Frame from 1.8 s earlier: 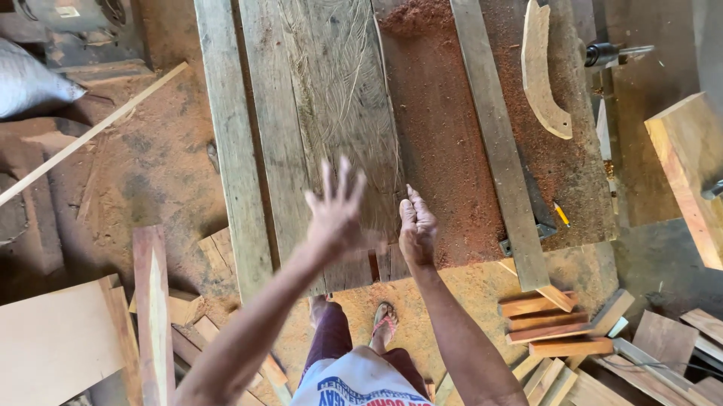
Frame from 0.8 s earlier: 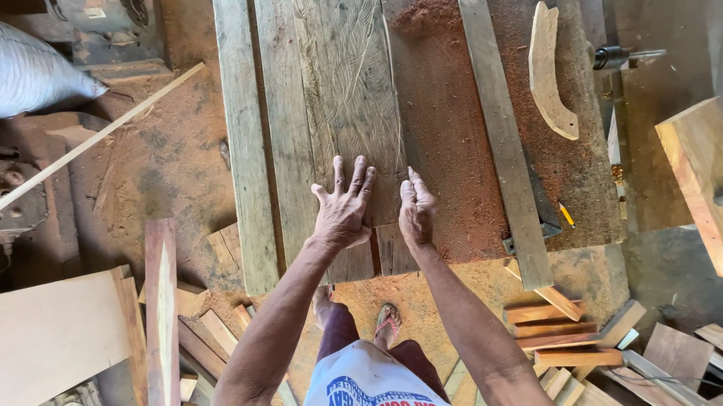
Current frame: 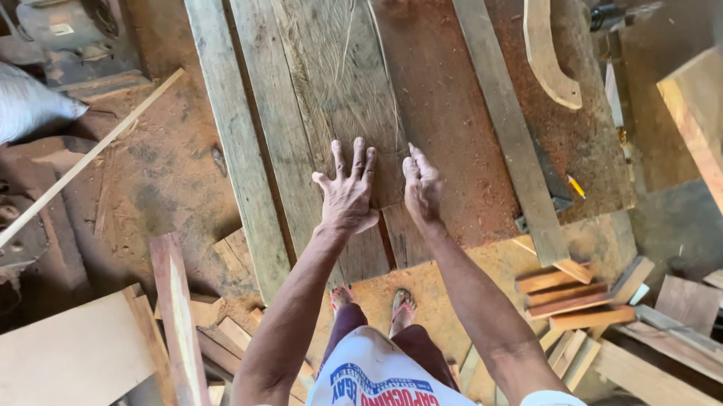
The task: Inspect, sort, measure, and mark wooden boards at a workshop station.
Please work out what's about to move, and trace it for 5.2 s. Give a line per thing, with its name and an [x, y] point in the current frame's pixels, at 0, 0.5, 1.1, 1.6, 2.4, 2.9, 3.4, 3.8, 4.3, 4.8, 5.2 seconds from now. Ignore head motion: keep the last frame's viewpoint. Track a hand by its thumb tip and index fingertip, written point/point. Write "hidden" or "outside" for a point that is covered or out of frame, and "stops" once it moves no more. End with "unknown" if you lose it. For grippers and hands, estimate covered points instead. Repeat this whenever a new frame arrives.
wide weathered wooden board: [345, 90] [339, 80] [342, 79] [339, 77] [341, 77] [339, 74] stops
left hand: [364, 214]/[370, 153] [359, 204]/[366, 144] [361, 199]/[367, 138] [356, 195]/[364, 133] [357, 187]/[364, 124] [358, 184]/[363, 119] [355, 179]/[362, 114] [354, 177]/[362, 111] [352, 171]/[361, 104] [350, 168]/[359, 101] [349, 162]/[357, 95]
right hand: [409, 158]/[412, 144] [432, 288]/[424, 288] [434, 336]/[436, 334] [432, 328]/[432, 333] [431, 327]/[432, 338] [431, 323]/[432, 334] [430, 324]/[432, 334] [431, 323]/[430, 331] [430, 323]/[429, 331] [428, 327]/[427, 333] [428, 331]/[428, 335]

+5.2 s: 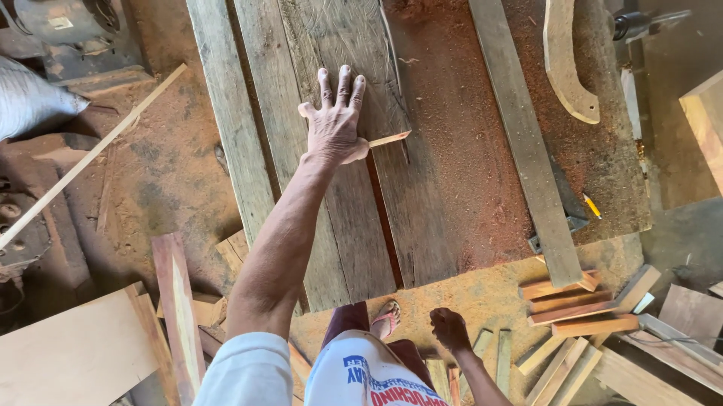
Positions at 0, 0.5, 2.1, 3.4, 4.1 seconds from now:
wide weathered wooden board: [338, 47] [337, 43] [257, 19] [312, 164] [300, 243]
left hand: [351, 147]/[359, 76] [348, 143]/[356, 70] [231, 91]/[207, 26] [342, 297]/[325, 287] [330, 331]/[348, 309]

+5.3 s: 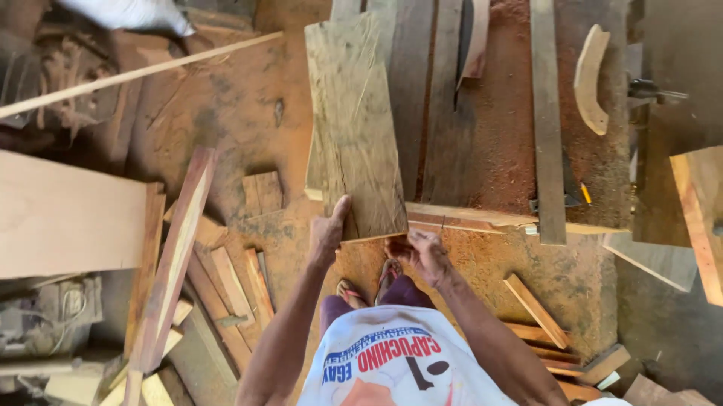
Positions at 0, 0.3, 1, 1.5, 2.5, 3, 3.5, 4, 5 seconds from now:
wide weathered wooden board: [356, 126] [362, 130] [364, 141] [352, 142] [364, 142] stops
narrow reddish wood offcut: [478, 34] [478, 34] [478, 34] [474, 33] [480, 245] [483, 360] hidden hidden hidden
short yellow pencil: [585, 193] [585, 193] [585, 193] [585, 193] [585, 193] [585, 193] [611, 205] [613, 199] hidden
metal try square: [571, 194] [571, 194] [571, 194] [571, 194] [571, 194] [571, 194] [571, 194] [586, 220] [696, 207]
left hand: [346, 199]/[345, 228] [350, 205]/[341, 229] [338, 239]/[325, 249] [323, 254]/[312, 269] [363, 318]/[368, 330] [396, 397]/[404, 380] [394, 363]/[394, 358] [434, 302]/[432, 298] [345, 241]/[327, 238]
right hand: [410, 230]/[397, 236] [475, 222]/[473, 227] [513, 21]/[517, 23] [473, 3]/outside unknown

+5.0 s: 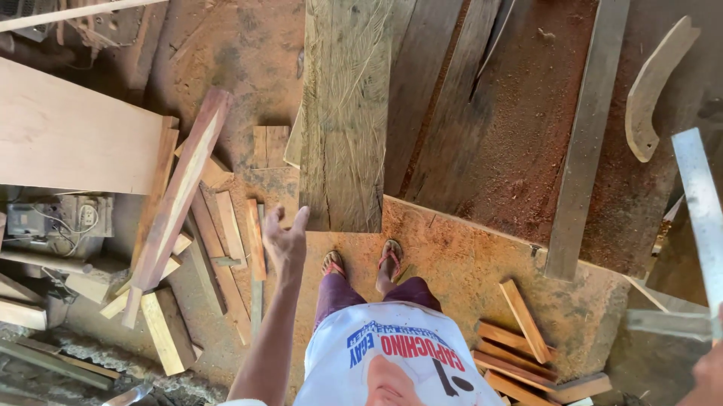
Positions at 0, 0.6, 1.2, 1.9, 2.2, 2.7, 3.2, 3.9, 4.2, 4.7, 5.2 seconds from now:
short yellow pencil: hidden [347, 198] [336, 183] [381, 84] [373, 40] [373, 42] [376, 42] [377, 41] [377, 34] [389, 20] [409, 218]
metal try square: [703, 242] [314, 137] [284, 13] [287, 16] [288, 16] [289, 15] [272, 5] [259, 9] [262, 8] [255, 8] [253, 184]
left hand: [305, 211]/[290, 204] [313, 111]/[320, 115] [322, 23]/[329, 11] [327, 23]/[335, 14] [328, 24]/[335, 18] [328, 24]/[335, 16] [303, 7]/[309, 1] [306, 19]/[311, 9] [306, 20]/[312, 14] [291, 13]/[295, 7] [288, 184]/[289, 173]
right hand: [684, 321]/[690, 320] [339, 211]/[348, 211] [333, 178]/[334, 171] [381, 71]/[376, 78] [373, 27]/[370, 26] [376, 27]/[371, 30] [379, 27]/[375, 34] [377, 23]/[373, 32] [372, 19]/[371, 26] [390, 13]/[387, 20] [407, 210]/[400, 211]

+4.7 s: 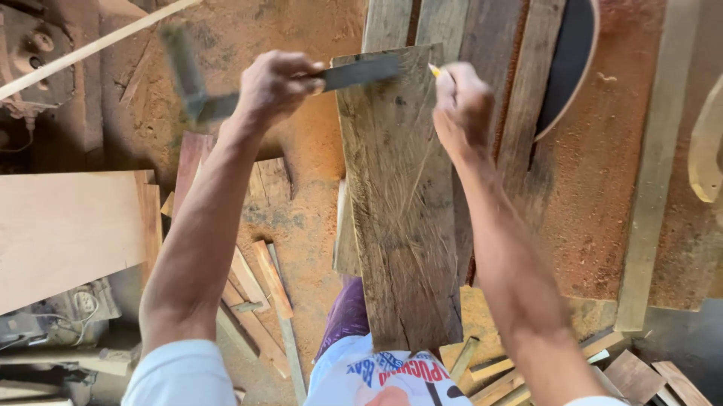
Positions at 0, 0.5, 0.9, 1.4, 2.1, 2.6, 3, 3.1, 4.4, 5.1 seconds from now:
short yellow pencil: [436, 71] [492, 300] [475, 305] [475, 310] [458, 303] [467, 301] [434, 322] [434, 317] [431, 316] [450, 395]
metal try square: [271, 95] [333, 324] [343, 333] [349, 337] [343, 313] [343, 313] [344, 314] [343, 313] [311, 328] outside
left hand: [316, 88]/[319, 79] [364, 300]/[362, 288] [377, 315]/[361, 305] [386, 320]/[368, 315] [384, 297]/[354, 282] [383, 299]/[354, 284] [383, 298]/[355, 283] [384, 298]/[355, 283] [355, 312]/[344, 307] [408, 387]/[395, 382]
right hand: [450, 79]/[443, 83] [498, 298]/[487, 296] [482, 311]/[472, 305] [482, 319]/[471, 309] [465, 311]/[463, 303] [469, 311]/[464, 307] [439, 324]/[438, 330] [437, 321]/[436, 329] [435, 321]/[433, 330] [459, 399]/[462, 388]

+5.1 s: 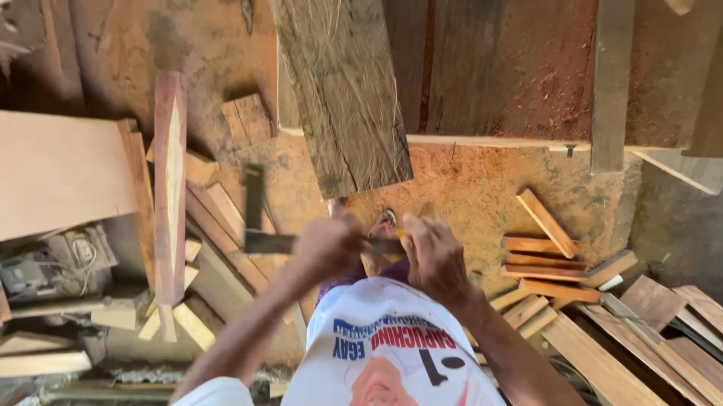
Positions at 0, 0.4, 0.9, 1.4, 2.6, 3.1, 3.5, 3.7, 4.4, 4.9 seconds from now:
short yellow pencil: [401, 235] [487, 181] [570, 128] [656, 125] hidden hidden hidden hidden hidden hidden
metal try square: [299, 244] [516, 152] [535, 91] stops
long gray wooden straightedge: [612, 79] [612, 79] [612, 79] [627, 34] [338, 108] [344, 93] [346, 92] [352, 99] [348, 92] [346, 91]
left hand: [365, 246]/[352, 243] [452, 273]/[451, 263] [331, 221]/[335, 231] [308, 215]/[315, 225] [356, 88]/[306, 45] [363, 78]/[317, 34] [364, 79]/[319, 36] [368, 79]/[321, 36] [356, 79]/[318, 39] [351, 78]/[321, 46]
right hand: [409, 236]/[413, 228] [532, 220]/[530, 225] [585, 132]/[580, 137] [599, 131]/[641, 122] [382, 260]/[385, 268] [379, 245]/[384, 258] [382, 245]/[377, 248] [382, 242]/[373, 238] stops

